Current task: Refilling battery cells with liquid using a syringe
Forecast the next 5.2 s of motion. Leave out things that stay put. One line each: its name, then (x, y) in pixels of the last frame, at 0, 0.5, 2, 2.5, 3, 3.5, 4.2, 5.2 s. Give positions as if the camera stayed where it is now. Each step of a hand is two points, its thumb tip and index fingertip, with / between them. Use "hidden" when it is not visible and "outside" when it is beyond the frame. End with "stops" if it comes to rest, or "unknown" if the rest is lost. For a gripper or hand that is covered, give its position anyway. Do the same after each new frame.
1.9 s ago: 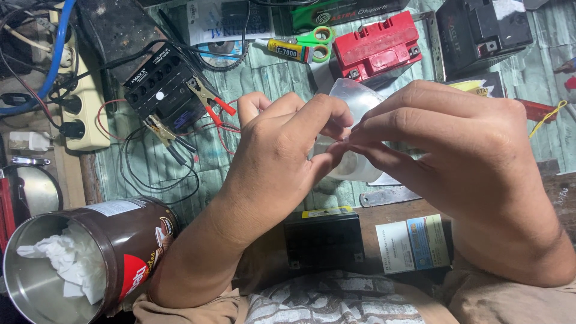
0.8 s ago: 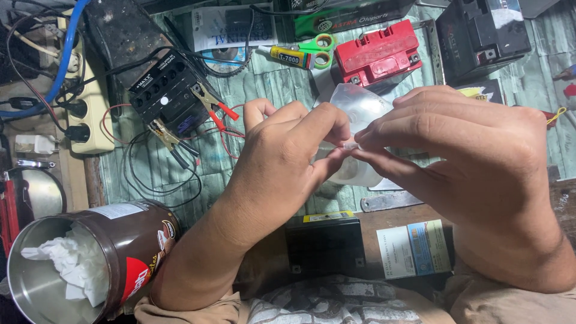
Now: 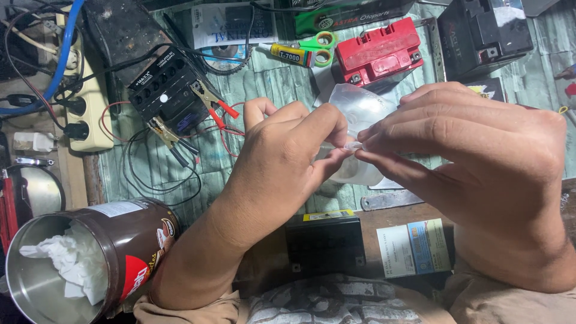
right hand: (349, 153)/(373, 141) (353, 159)/(372, 142) (351, 151)/(378, 141) (353, 156)/(374, 148) (356, 156)/(377, 150) (355, 159)/(381, 156) (362, 163)/(379, 160) (367, 168)/(397, 168)

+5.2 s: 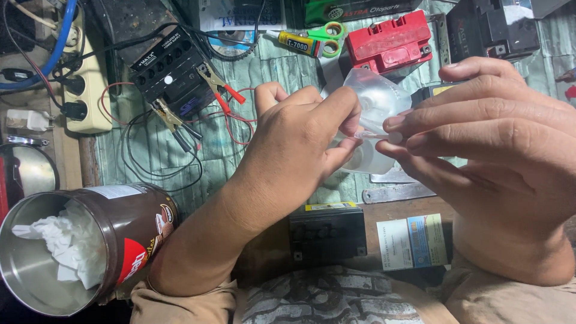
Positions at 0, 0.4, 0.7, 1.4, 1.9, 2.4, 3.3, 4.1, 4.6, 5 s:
thin syringe with white plunger and blue needle hub: (364, 134) (367, 136) (364, 129) (399, 146) (501, 279) (428, 265) (404, 257) (406, 259) (395, 258) (393, 259)
left hand: (353, 142)/(350, 126) (359, 147)/(352, 129) (350, 142)/(345, 127) (358, 178)/(340, 168) (281, 276)/(266, 273) (294, 235)/(301, 228) (323, 260)/(319, 224) (324, 256)/(320, 221) stops
right hand: (383, 147)/(415, 145) (410, 128)/(420, 122) (370, 164)/(400, 96) (373, 159)/(388, 121) outside/(383, 273) (391, 266)/(408, 257) (495, 283)/(390, 250) (393, 255)/(386, 244) (442, 275)/(387, 249) (450, 280)/(387, 249)

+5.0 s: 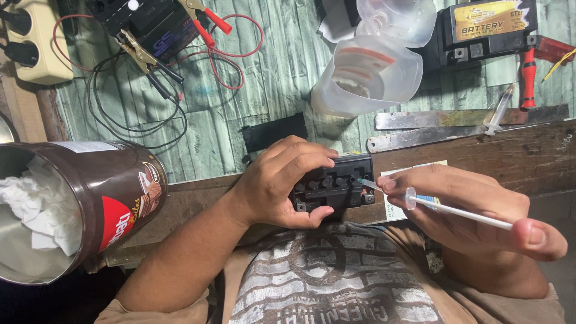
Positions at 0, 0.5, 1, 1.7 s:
right hand: (485, 214)/(405, 191) (395, 200)/(503, 228) (395, 197)/(499, 229) (377, 200)/(488, 238)

